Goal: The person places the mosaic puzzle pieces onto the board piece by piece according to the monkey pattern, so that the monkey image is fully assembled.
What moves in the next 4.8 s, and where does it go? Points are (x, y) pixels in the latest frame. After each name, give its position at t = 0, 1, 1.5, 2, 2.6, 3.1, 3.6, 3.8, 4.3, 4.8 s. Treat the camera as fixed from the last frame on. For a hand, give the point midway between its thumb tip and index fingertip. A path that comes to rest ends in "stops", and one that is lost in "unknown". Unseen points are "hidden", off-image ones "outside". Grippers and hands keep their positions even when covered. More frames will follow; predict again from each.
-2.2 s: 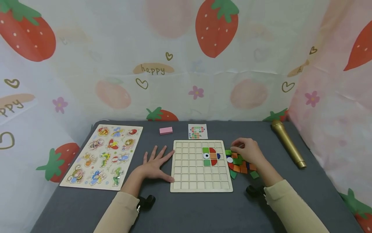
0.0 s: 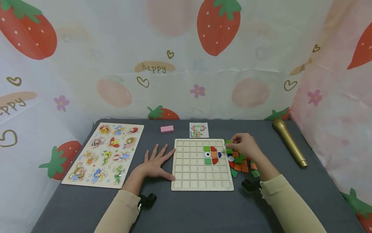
light green square tile: (228, 142) (209, 146) (202, 146) (199, 148) stops
light green square tile: (243, 156) (243, 156) (243, 156) (243, 156) hidden hidden (242, 156) (242, 156) (243, 156) (240, 148)
right hand: (223, 143) (206, 143) (199, 143) (197, 145) (211, 145) (228, 146) (236, 151) (236, 152) (236, 153) (233, 148)

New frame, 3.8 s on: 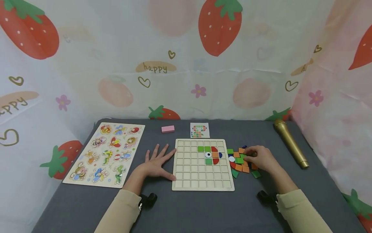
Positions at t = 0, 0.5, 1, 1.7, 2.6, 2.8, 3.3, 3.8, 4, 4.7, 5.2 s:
light green square tile: (243, 156) (243, 156) (241, 149) (223, 147) (203, 144) (199, 144) (194, 146) stops
right hand: (237, 152) (237, 153) (234, 148) (219, 145) (201, 142) (197, 142) (192, 143) (191, 146) (192, 145) (211, 146) (230, 148)

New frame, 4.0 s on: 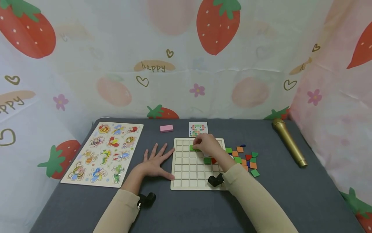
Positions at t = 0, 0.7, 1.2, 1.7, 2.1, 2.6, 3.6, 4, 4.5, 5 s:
red quarter-circle tile: (248, 157) (248, 157) (248, 156) (248, 156) (248, 156) (247, 151) (229, 144) (220, 141) (210, 142) (200, 144)
right hand: (190, 144) (209, 145) (228, 147) (239, 153) (239, 153) (237, 150) (223, 142) (213, 141) (204, 141) (196, 141)

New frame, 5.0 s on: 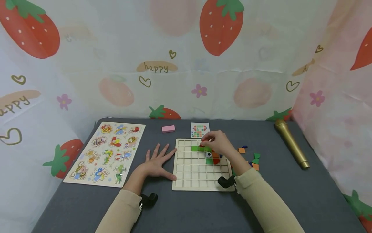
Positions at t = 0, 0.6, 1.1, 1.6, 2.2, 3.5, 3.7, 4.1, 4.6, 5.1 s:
red quarter-circle tile: (202, 144) (190, 147) stops
white round eye tile: (232, 159) (232, 159) (232, 159) (232, 159) hidden (232, 158) (232, 159) (232, 157) (230, 150) (226, 141)
right hand: (198, 141) (188, 143) (185, 144) (185, 144) (200, 145) (226, 155) (226, 155) (227, 155) (225, 147) (219, 140)

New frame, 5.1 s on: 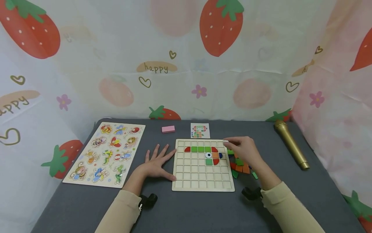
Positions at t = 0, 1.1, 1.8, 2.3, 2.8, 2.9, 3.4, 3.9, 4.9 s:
white round eye tile: (226, 141) (210, 140) (238, 153) (243, 157) stops
orange square tile: hidden hidden hidden (246, 164) (239, 153) (235, 151) (216, 147) (202, 148) (188, 155)
right hand: (219, 140) (204, 140) (232, 149) (240, 161) (233, 150) (229, 148) (213, 143) (200, 145) (185, 150)

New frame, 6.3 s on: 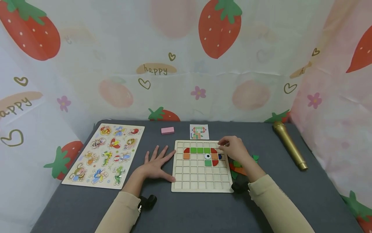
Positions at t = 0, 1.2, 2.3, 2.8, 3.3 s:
dark blue semicircle tile: hidden (243, 147) (216, 142) (200, 144) (185, 153)
right hand: (214, 143) (235, 146) (209, 140) (195, 143) (183, 148)

